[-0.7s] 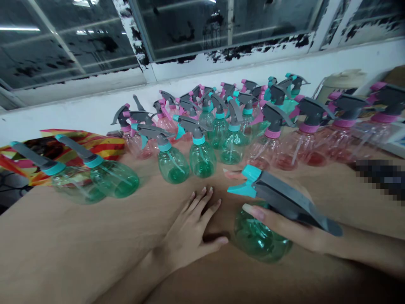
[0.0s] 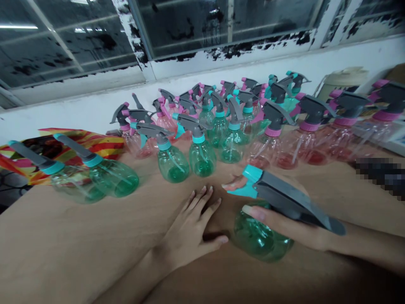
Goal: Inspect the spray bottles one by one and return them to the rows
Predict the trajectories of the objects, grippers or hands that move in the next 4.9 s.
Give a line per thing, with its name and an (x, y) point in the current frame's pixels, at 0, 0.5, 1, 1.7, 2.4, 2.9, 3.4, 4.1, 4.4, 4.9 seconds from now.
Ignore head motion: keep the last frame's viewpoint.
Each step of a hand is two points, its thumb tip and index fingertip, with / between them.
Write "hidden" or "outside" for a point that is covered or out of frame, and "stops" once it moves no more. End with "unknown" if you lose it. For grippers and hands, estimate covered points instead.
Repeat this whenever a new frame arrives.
green spray bottle with grey and teal trigger: (270, 218) (270, 219) (269, 218) (268, 219) (274, 226) (269, 229) (256, 237) (137, 204) (142, 183) (144, 172)
left hand: (225, 242)/(220, 201) (225, 241)/(220, 201) (225, 240)/(220, 200) (225, 241)/(220, 200) (226, 241)/(220, 201) (227, 244)/(220, 204) (218, 244)/(212, 206) (124, 269)/(124, 235) stops
right hand: (247, 210)/(239, 196) (247, 217)/(237, 193) (245, 212)/(232, 190) (244, 215)/(240, 189) (249, 219)/(242, 197) (267, 252)/(253, 197) (258, 247)/(250, 223) (112, 206)/(126, 186) (119, 183)/(133, 161) (124, 167)/(135, 149)

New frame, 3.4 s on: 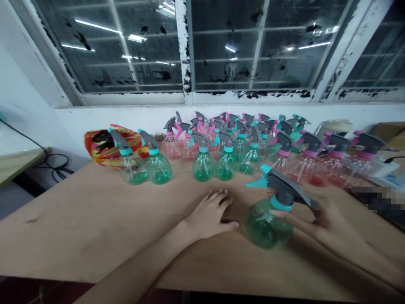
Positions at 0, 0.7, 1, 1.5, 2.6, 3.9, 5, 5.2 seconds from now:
green spray bottle with grey and teal trigger: (273, 211) (184, 183) (183, 171) (183, 164) (182, 158) stops
green spray bottle with grey and teal trigger: (202, 160) (202, 160) (202, 160) (202, 160) (202, 160) (205, 159) (267, 224) (288, 219)
left hand: (238, 228)/(232, 200) (163, 232)/(162, 209) (164, 233)/(162, 209) (163, 233)/(162, 209) (162, 227)/(163, 207) (162, 227)/(162, 206) (272, 268)/(258, 203) (290, 261)/(274, 201)
right hand: (275, 214)/(270, 200) (175, 177)/(180, 167) (174, 165)/(182, 154) (175, 156)/(182, 147) (180, 164)/(189, 154) (201, 158)/(213, 150) (270, 229)/(261, 187) (282, 206)/(269, 173)

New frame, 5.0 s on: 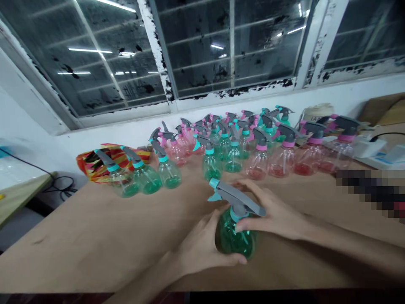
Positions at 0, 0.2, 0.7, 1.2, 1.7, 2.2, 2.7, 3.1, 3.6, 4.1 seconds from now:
green spray bottle with grey and teal trigger: (237, 225) (256, 217) (247, 193) (237, 183) stops
left hand: (245, 265)/(234, 203) (262, 257)/(250, 199) (233, 223)/(228, 189) (228, 222)/(223, 188) (226, 223)/(223, 190) (225, 222)/(223, 196) (224, 221)/(223, 195) (225, 222)/(222, 196) (225, 222)/(223, 195) (227, 217)/(223, 194)
right hand: (234, 230)/(230, 190) (244, 207)/(234, 176) (239, 186)/(227, 179) (226, 177)/(224, 175) (226, 178)/(223, 171) (227, 176)/(223, 168) (226, 176)/(224, 169) (227, 176)/(225, 174) (226, 180)/(225, 179) (226, 181)/(227, 174)

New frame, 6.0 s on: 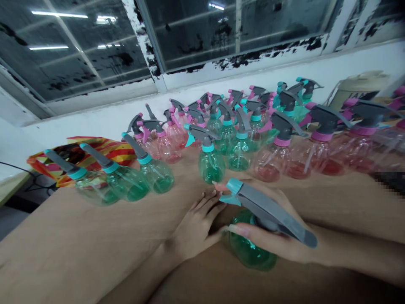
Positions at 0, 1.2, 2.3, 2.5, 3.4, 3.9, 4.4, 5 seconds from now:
green spray bottle with grey and teal trigger: (258, 230) (261, 235) (259, 226) (261, 224) (263, 226) (264, 225) (184, 182) (181, 166)
right hand: (234, 232)/(224, 191) (238, 238)/(227, 218) (238, 220)/(226, 198) (236, 221)/(232, 206) (246, 257)/(235, 173) (256, 229)/(255, 201) (163, 178)/(179, 169) (166, 156)/(179, 161)

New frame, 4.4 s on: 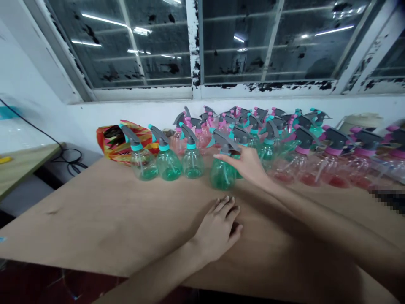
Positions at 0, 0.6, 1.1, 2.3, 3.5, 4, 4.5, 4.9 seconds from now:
green spray bottle with grey and teal trigger: (223, 165) (215, 155) (216, 151) stops
green spray bottle with grey and teal trigger: (242, 143) (242, 143) (242, 143) (269, 179) hidden (295, 175) (298, 172) (300, 176)
left hand: (241, 227)/(240, 209) (242, 230)/(240, 211) (241, 230)/(240, 211) (262, 209)/(249, 177) (270, 222)/(264, 193) (270, 219)/(265, 196) stops
right hand: (217, 154)/(223, 153) (210, 143)/(216, 150) (219, 155)/(222, 144) (264, 190)/(277, 179) unknown

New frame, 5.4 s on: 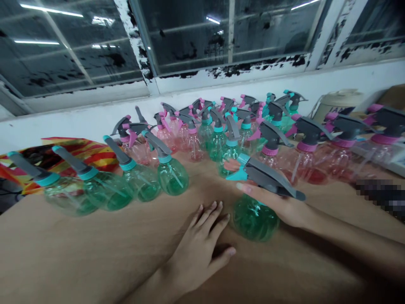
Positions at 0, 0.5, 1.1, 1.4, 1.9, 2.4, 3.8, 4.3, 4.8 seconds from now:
right hand: (238, 188)/(228, 167) (238, 189)/(227, 168) (238, 190)/(226, 170) (239, 188)/(234, 183) (238, 190)/(229, 171) (237, 190)/(230, 173) (241, 190)/(233, 169) (241, 191)/(230, 174) (242, 193)/(229, 173)

